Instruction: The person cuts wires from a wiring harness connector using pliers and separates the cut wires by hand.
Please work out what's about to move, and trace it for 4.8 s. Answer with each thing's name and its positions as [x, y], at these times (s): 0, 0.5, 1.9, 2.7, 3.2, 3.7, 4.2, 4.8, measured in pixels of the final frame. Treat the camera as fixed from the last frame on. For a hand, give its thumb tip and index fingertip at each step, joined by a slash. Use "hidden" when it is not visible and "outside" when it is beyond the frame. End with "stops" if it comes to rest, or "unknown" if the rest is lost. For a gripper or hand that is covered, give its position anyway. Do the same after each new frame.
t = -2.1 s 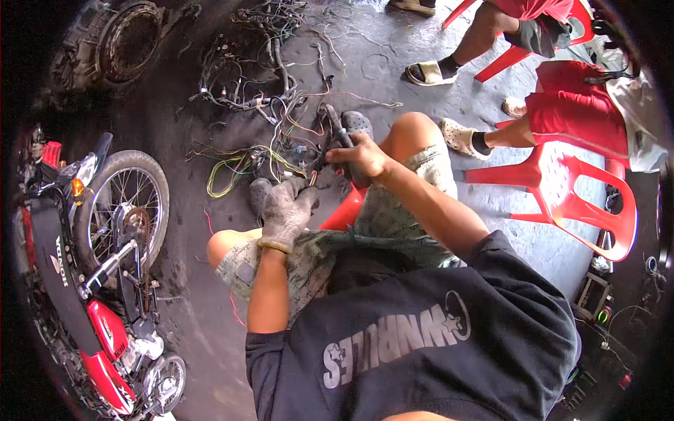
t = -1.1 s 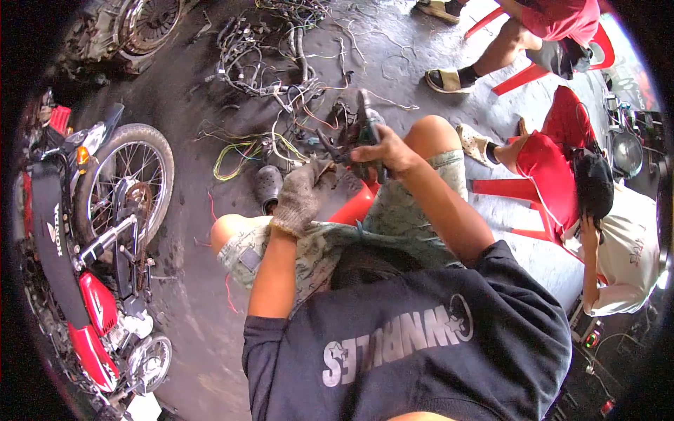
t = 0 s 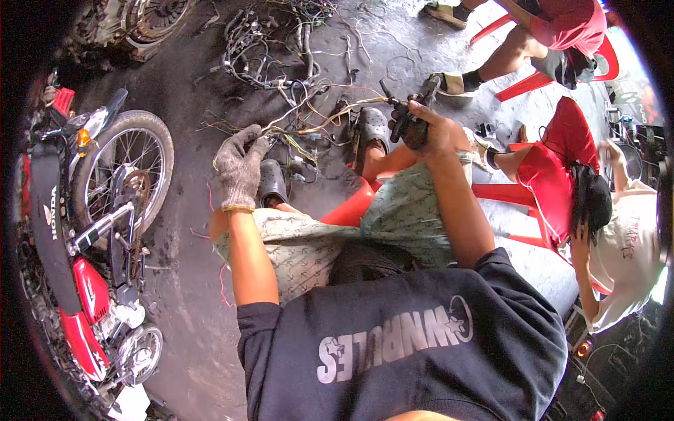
black-handled cutting pliers: [420, 114] [408, 125] [406, 114] [325, 175] [327, 178] [330, 170] [325, 174] [326, 175]
black harness connector with wires: [353, 107] [342, 121] [323, 113] [309, 133] [310, 137] stops
left hand: [262, 140]/[256, 131] [301, 158]/[305, 150] [272, 143]/[280, 129] [292, 149]/[290, 134] [298, 151]/[297, 137] stops
right hand: [413, 102]/[404, 103] [400, 102]/[397, 108] [384, 114]/[390, 114] [333, 196]/[316, 183] [342, 199]/[318, 187] [337, 195]/[326, 186] [336, 199]/[315, 186] [338, 198]/[317, 187]

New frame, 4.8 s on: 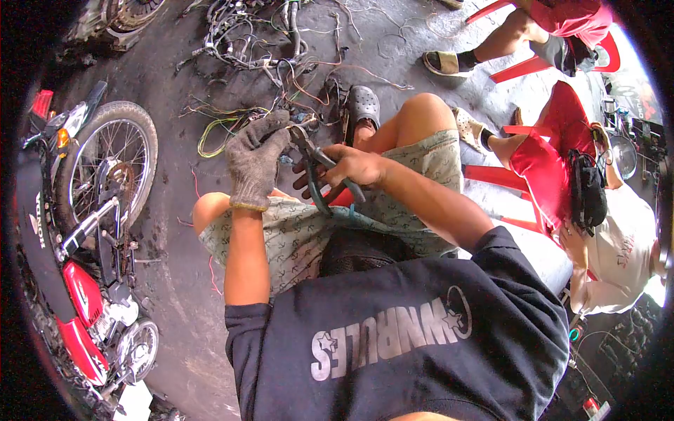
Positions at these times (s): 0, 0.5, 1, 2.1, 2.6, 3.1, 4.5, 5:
black-handled cutting pliers: [315, 159] [316, 158] [317, 158] [340, 118] [314, 158] [322, 152] [329, 123] [343, 122]
black harness connector with wires: [300, 120] [301, 119] [304, 120] [290, 126] [279, 121] [290, 123] [303, 152] [316, 150]
left hand: [285, 132]/[283, 117] [287, 135]/[286, 119] [287, 134]/[289, 119] [272, 141]/[275, 146] [259, 109]/[257, 103] [269, 104]/[261, 116] [237, 153]/[258, 141] [310, 162]/[310, 152]
right hand: [328, 183]/[305, 172] [335, 183]/[306, 175] [328, 183]/[323, 177] [342, 143]/[335, 124] [328, 178]/[318, 158] [337, 179]/[326, 157] [318, 140]/[306, 132] [319, 136]/[323, 129]

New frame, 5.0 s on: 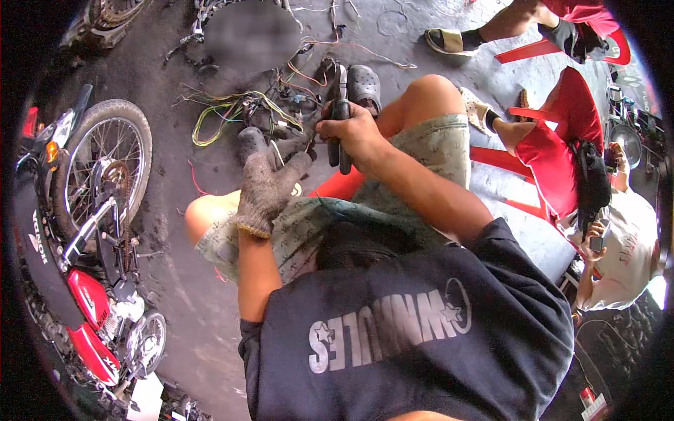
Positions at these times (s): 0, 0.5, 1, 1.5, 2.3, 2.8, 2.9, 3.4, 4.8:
black-handled cutting pliers: [341, 111] [317, 146] [308, 163] [307, 166] [308, 167] [307, 168] [308, 168] [309, 165] [344, 105]
black harness connector with wires: [312, 142] [280, 126] [288, 135] [290, 133] [286, 134] [287, 138] [287, 138] [286, 130] [315, 129]
left hand: [306, 157]/[305, 145] [266, 144]/[271, 132] [265, 147]/[271, 137] [263, 146]/[272, 134] [263, 147]/[271, 135] [263, 147]/[271, 135] [263, 150]/[271, 136] [264, 145]/[270, 131] [270, 126]/[290, 129]
right hand: [314, 126]/[319, 118] [323, 169]/[306, 152] [323, 190]/[297, 174] [317, 194]/[300, 181] [323, 195]/[298, 182] [323, 195]/[299, 184] [322, 195]/[298, 185] [323, 194]/[310, 189] [340, 148]/[319, 123]

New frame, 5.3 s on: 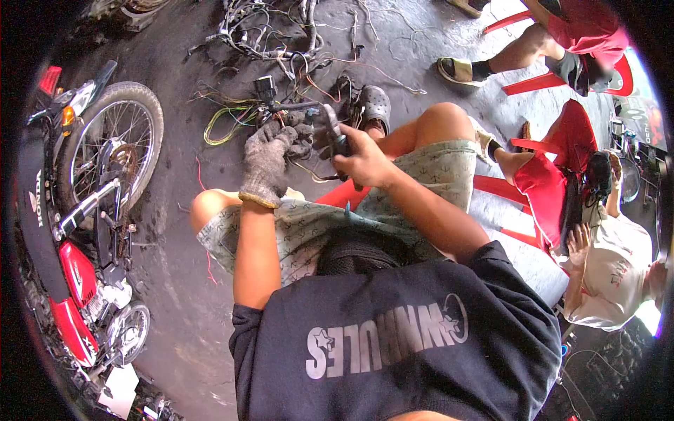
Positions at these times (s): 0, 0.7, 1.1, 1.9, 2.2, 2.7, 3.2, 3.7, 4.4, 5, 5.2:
black-handled cutting pliers: [336, 137] [367, 117] [328, 148] [362, 121] [357, 127] [352, 122] [378, 103] [382, 106] [335, 138] [335, 130] [338, 129]
black harness connector with wires: [300, 132] [321, 133] [302, 128] [334, 141] [327, 150] [320, 139] [344, 115] [351, 107] [316, 114] [331, 140] [333, 129]
left hand: [292, 126]/[302, 119] [294, 128]/[293, 122] [299, 140]/[291, 138] [332, 165]/[336, 161] [324, 162]/[315, 154] [309, 160]/[318, 156] [319, 156]/[336, 146] [334, 161]/[344, 160] [312, 146]/[313, 137] [325, 159]/[324, 148] [323, 154]/[319, 143]
right hand: [331, 160]/[321, 139] [364, 135]/[353, 117] [336, 164]/[328, 154] [340, 131]/[343, 127] [337, 153]/[341, 135] [330, 142]/[341, 117] [352, 108]/[359, 106] [363, 96]/[361, 103] [342, 161]/[325, 147] [341, 154]/[333, 151] [341, 150]/[331, 143]

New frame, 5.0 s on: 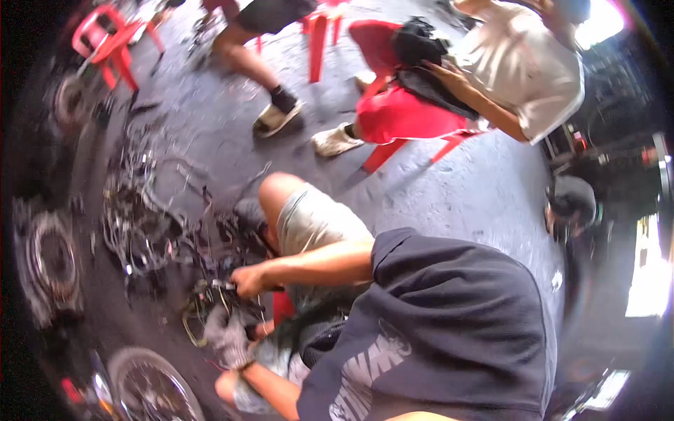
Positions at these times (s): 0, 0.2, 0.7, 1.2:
left hand: [234, 313]/[229, 307] [232, 310]/[224, 306] [214, 304]/[215, 306] [223, 292]/[216, 291]

